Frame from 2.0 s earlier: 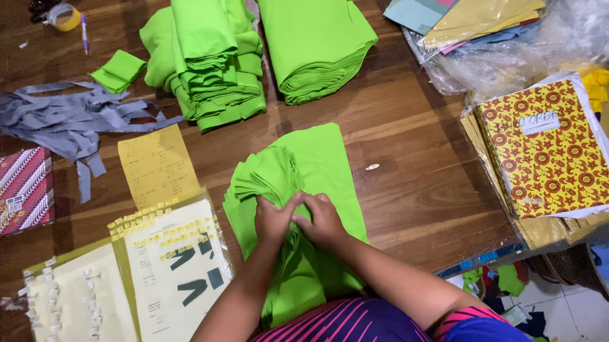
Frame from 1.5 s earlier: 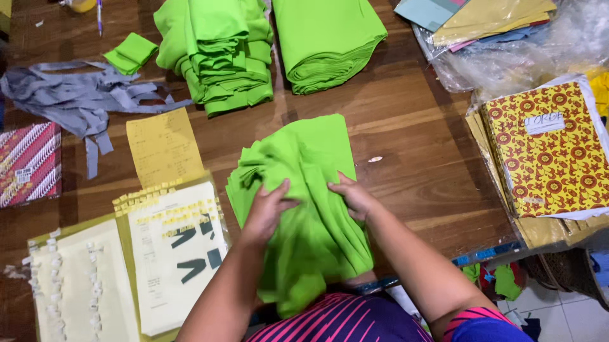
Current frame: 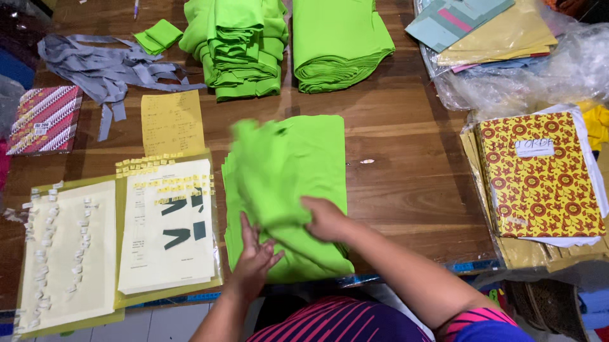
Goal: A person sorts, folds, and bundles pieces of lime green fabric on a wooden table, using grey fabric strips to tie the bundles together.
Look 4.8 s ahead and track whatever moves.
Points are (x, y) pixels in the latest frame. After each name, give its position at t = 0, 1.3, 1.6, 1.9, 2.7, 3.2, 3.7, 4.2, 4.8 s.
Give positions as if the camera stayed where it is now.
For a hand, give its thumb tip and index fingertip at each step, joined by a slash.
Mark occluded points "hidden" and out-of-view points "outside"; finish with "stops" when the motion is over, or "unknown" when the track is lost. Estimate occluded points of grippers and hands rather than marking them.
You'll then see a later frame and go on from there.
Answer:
large stack of lime green fabric panels: (284, 204) (262, 256) (260, 262) (248, 255) (265, 191) (307, 181) (324, 164) (313, 163) (303, 190)
small folded stack of lime green fabric: (312, 147) (312, 147) (270, 153) (271, 143) (395, 193) (410, 189) (402, 182) stops
left hand: (272, 245)/(241, 217) (245, 320)/(225, 311) (241, 322)/(227, 310) (232, 303)/(219, 281) (247, 217)/(243, 208) (287, 167)/(284, 172) (294, 141)/(286, 146) (284, 186)/(257, 168) (263, 216)/(259, 219)
right hand: (309, 232)/(300, 202) (304, 207)/(287, 205) (287, 180)/(268, 146) (305, 155)/(281, 142) (341, 224)/(340, 200) (369, 203)/(369, 182) (338, 202)/(339, 178) (330, 206)/(348, 183) (343, 154)/(328, 144)

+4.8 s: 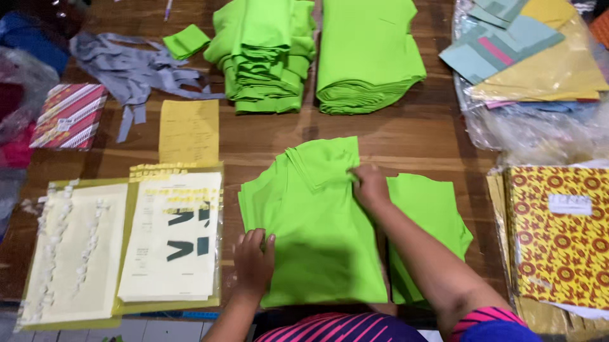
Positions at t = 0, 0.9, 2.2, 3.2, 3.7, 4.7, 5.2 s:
large stack of lime green fabric panels: (314, 226) (314, 229) (296, 233) (289, 218) (290, 212) stops
small white sticker label: hidden hidden hidden hidden hidden (78, 180) (200, 187)
left hand: (271, 241)/(266, 243) (291, 284)/(283, 287) (267, 287)/(257, 293) (199, 299)/(209, 278) (103, 292)/(111, 272) (125, 299)/(111, 277) (138, 287)/(133, 272)
right hand: (361, 184)/(346, 172) (351, 185)/(364, 172) (280, 209)/(285, 180) (267, 213)/(276, 191) (111, 191)/(109, 194) (93, 184)/(91, 184) (207, 195)/(207, 182)

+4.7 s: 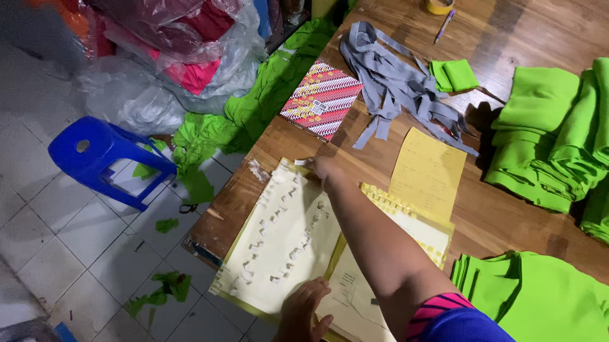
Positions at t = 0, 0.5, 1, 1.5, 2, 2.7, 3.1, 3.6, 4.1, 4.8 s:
large stack of lime green fabric panels: (538, 302) (538, 302) (538, 302) (538, 302) outside outside outside (539, 312) stops
small white sticker label: (302, 162) (461, 259) (560, 325) (569, 329) (566, 329) (562, 330) hidden hidden hidden hidden
left hand: (330, 323)/(329, 295) (330, 309)/(332, 291) (427, 325)/(438, 315) outside outside/(570, 341) outside (498, 333)/(474, 313) outside/(420, 327) (314, 308)/(318, 294) (314, 311)/(318, 292)
right hand: (306, 170)/(303, 168) (448, 263)/(453, 248) (560, 326)/(553, 333) (553, 326)/(549, 332) outside outside outside (447, 322)/(438, 311) (322, 185)/(316, 175) (317, 168)/(318, 170)

